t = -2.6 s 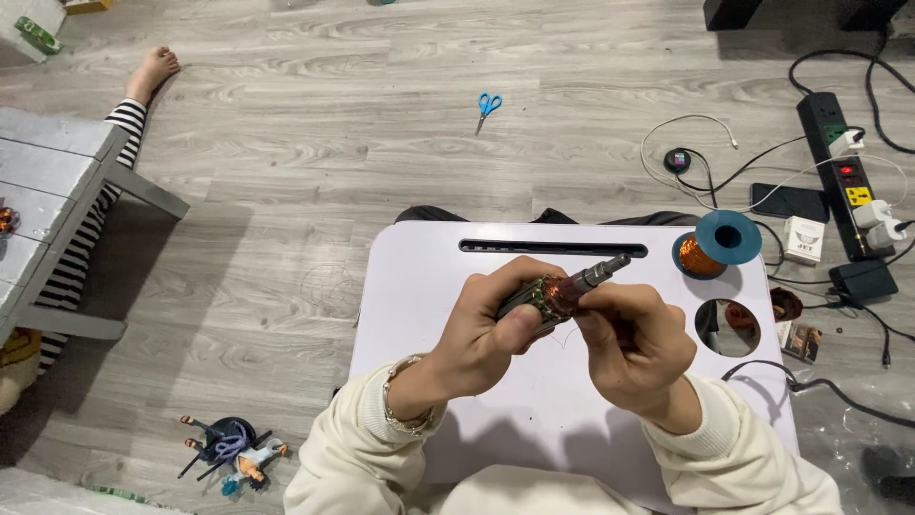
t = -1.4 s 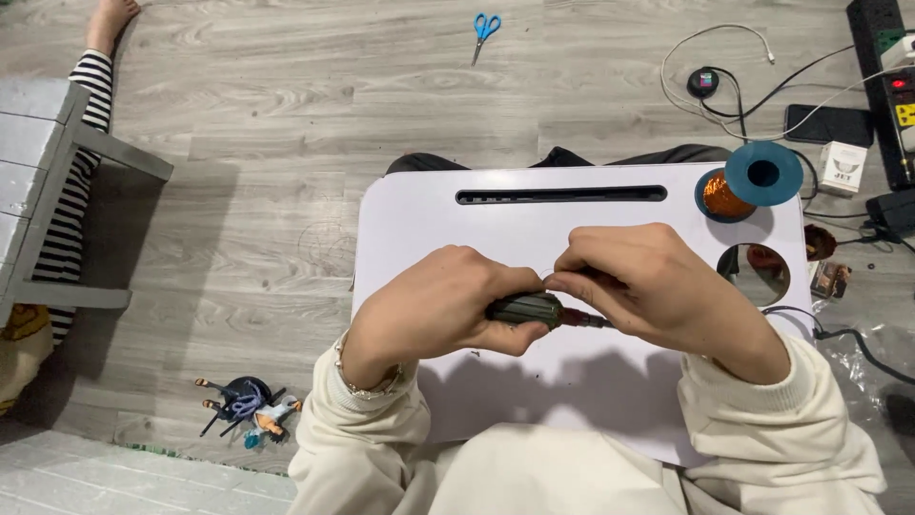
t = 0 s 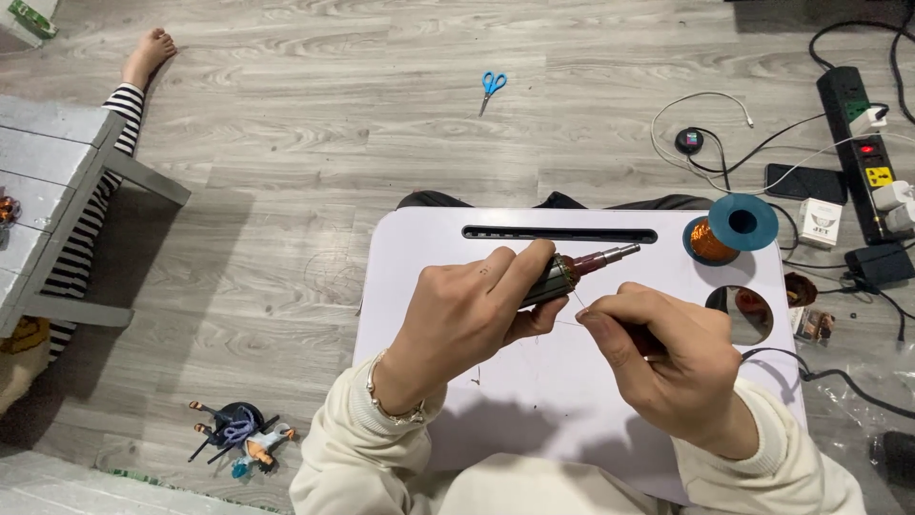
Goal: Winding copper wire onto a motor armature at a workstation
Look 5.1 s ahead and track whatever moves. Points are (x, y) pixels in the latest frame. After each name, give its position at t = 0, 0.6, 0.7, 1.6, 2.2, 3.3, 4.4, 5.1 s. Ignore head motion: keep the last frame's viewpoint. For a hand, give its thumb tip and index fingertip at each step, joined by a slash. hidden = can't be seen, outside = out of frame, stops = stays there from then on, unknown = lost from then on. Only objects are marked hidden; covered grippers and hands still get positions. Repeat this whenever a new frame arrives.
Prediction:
motor armature with metal shaft: (559, 276) (576, 296) (578, 301) (550, 263) (548, 271) (562, 276) stops
thin copper wire strand: (579, 305) (596, 298) (597, 291) (569, 306) (563, 307) hidden hidden hidden
left hand: (557, 289)/(545, 240) (577, 303)/(564, 252) (583, 306)/(567, 256) (553, 277)/(530, 227) (553, 302)/(536, 245) (544, 287)/(572, 260) (546, 308)/(566, 279) (548, 297)/(574, 281)
right hand: (583, 322)/(587, 321) (612, 303)/(609, 299) (615, 298)/(612, 295) (580, 330)/(571, 327) (577, 321)/(571, 319) (585, 292)/(577, 305) (574, 304)/(570, 318) (574, 302)/(570, 320)

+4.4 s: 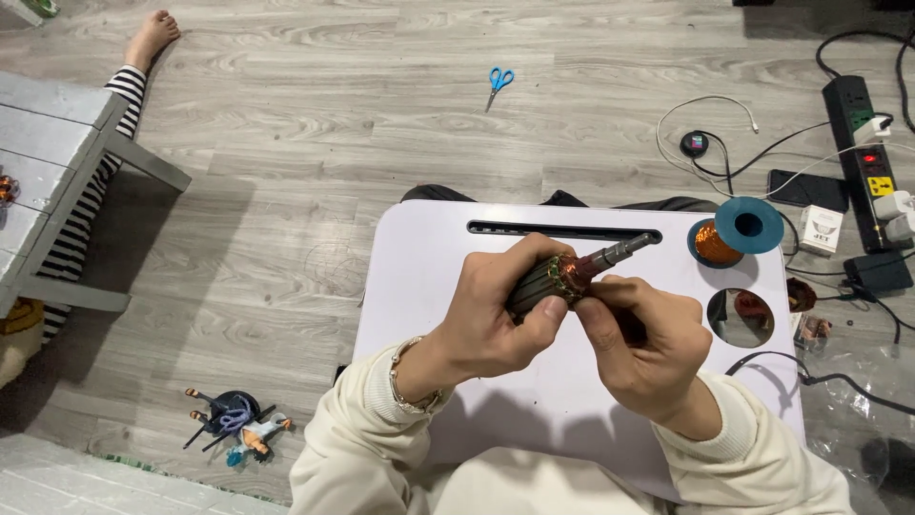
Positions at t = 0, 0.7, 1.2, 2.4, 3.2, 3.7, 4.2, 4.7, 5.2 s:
motor armature with metal shaft: (568, 276) (569, 271) (569, 269) (567, 281) (571, 276) (579, 282) (586, 287) (573, 279) (552, 273)
left hand: (558, 299)/(578, 271) (560, 287)/(585, 273) (554, 273)/(589, 276) (561, 309)/(583, 286) (581, 301)/(560, 260) (581, 289)/(557, 248) (594, 294)/(559, 248) (588, 298)/(563, 256) (567, 307)/(567, 279)
right hand: (585, 296)/(580, 311) (585, 294)/(580, 312) (585, 288)/(580, 306) (584, 298)/(581, 314) (633, 306)/(702, 256) (581, 315)/(605, 302) (587, 317)/(614, 307) (605, 319)/(626, 306) (584, 307)/(585, 299)

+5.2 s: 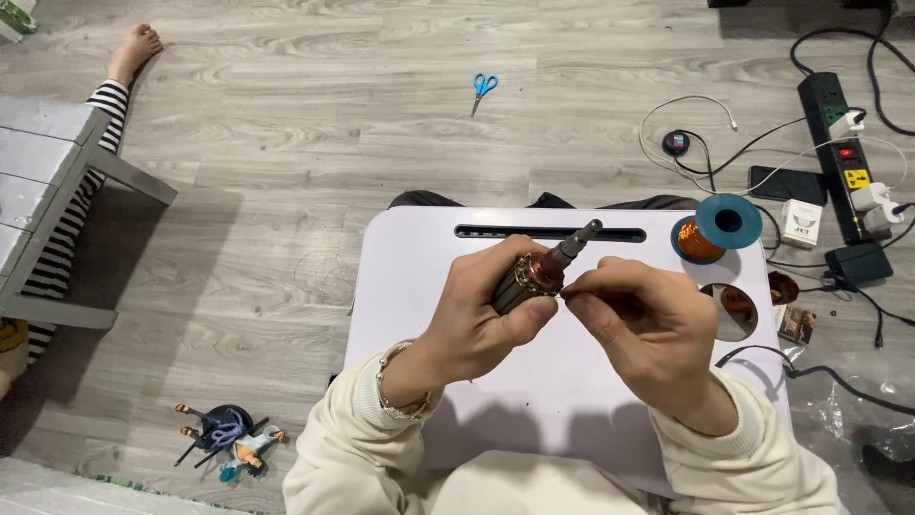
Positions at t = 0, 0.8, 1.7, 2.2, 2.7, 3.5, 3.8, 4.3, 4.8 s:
motor armature with metal shaft: (539, 273) (547, 269) (545, 273) (554, 266) (550, 269) (542, 280) (545, 279) (564, 265) (544, 281)
thin copper wire strand: (562, 293) (566, 302) (554, 305) (560, 303) (556, 312) hidden hidden hidden hidden
left hand: (554, 307)/(554, 279) (546, 285)/(559, 247) (539, 296)/(567, 251) (546, 282)/(575, 226) (508, 258)/(567, 243) (540, 303)/(568, 262) (540, 296)/(576, 261) (546, 284)/(577, 215) (534, 301)/(568, 247)
right hand: (572, 306)/(573, 299) (577, 279)/(573, 281) (562, 283)/(567, 287) (567, 277)/(570, 288) (562, 279)/(562, 291) (560, 293)/(560, 296) (555, 295)/(559, 301) (577, 279)/(581, 297) (558, 292)/(563, 306)

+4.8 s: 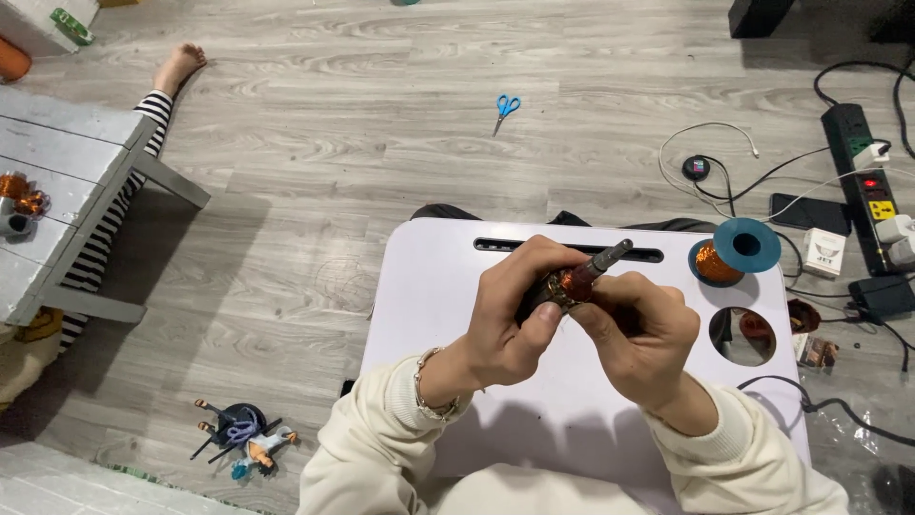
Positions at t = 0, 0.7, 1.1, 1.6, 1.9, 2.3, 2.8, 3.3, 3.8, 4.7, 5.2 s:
motor armature with metal shaft: (566, 286) (562, 295) (564, 295) (562, 298) (582, 281) (569, 287) (569, 289) (572, 287) (577, 291) (572, 307) (571, 304)
left hand: (557, 303)/(590, 255) (548, 311)/(583, 274) (554, 319)/(592, 271) (563, 318)/(597, 273) (560, 294)/(590, 230) (542, 284)/(595, 245) (565, 306)/(597, 268) (564, 293)/(600, 257) (562, 292)/(603, 248) (546, 293)/(604, 281) (581, 332)/(603, 258)
right hand: (578, 297)/(583, 311) (577, 314)/(583, 320) (584, 316)/(582, 324) (578, 313)/(581, 322) (590, 299)/(586, 303) (588, 305)/(582, 312) (584, 312)/(579, 319) (587, 311)/(582, 323) (593, 315)/(588, 332) (593, 312)/(589, 324) (595, 304)/(595, 316)

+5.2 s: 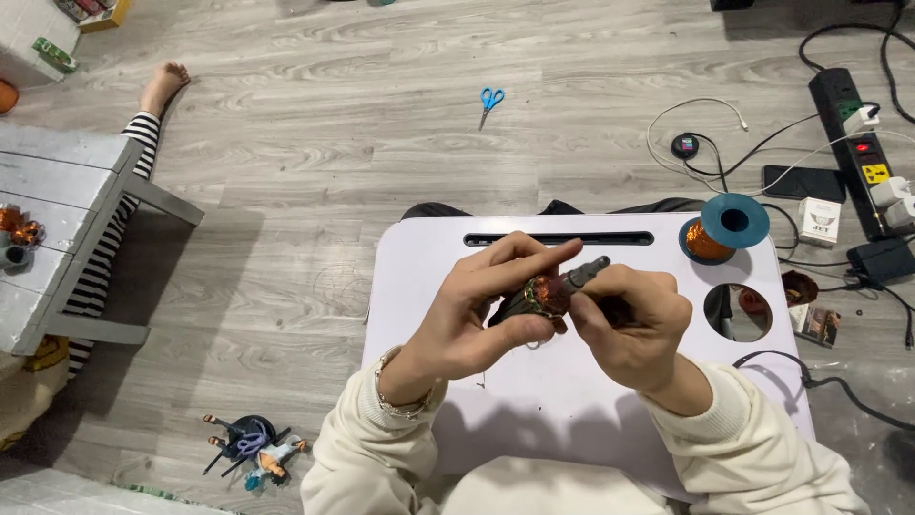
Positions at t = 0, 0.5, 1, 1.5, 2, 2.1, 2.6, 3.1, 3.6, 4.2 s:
motor armature with metal shaft: (545, 296) (548, 274) (543, 286) (552, 279) (558, 272) (555, 275) (550, 290) stops
left hand: (553, 324)/(571, 248) (538, 287)/(574, 238) (551, 312)/(573, 257) (553, 300)/(587, 236) (535, 280)/(577, 225) (538, 291)/(579, 232) (547, 315)/(573, 265) (541, 313)/(572, 265) (541, 311)/(575, 269) (543, 301)/(572, 278)
right hand: (569, 294)/(572, 306) (571, 286)/(566, 301) (568, 303)/(570, 319) (572, 300)/(576, 319) (572, 291)/(574, 313) (570, 295)/(572, 318) (566, 313)/(570, 332) (566, 312)/(572, 328) (565, 314)/(571, 327) (564, 307)/(565, 323)

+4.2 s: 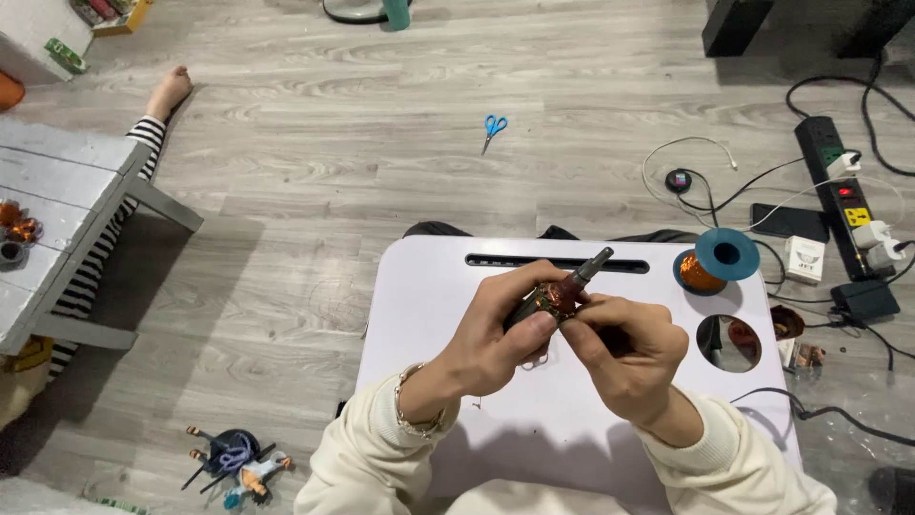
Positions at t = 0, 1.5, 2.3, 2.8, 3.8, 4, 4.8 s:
motor armature with metal shaft: (555, 300) (553, 296) (555, 291) (564, 273) (555, 275) (553, 274) (555, 291)
left hand: (550, 316)/(577, 296) (549, 310)/(576, 273) (555, 312)/(578, 264) (546, 278)/(579, 237) (539, 280)/(569, 261) (537, 279)/(566, 256) (536, 304)/(574, 261)
right hand: (569, 324)/(570, 339) (569, 313)/(569, 329) (571, 313)/(571, 329) (573, 292)/(569, 306) (563, 293)/(563, 310) (562, 291)/(562, 308) (569, 306)/(570, 325)

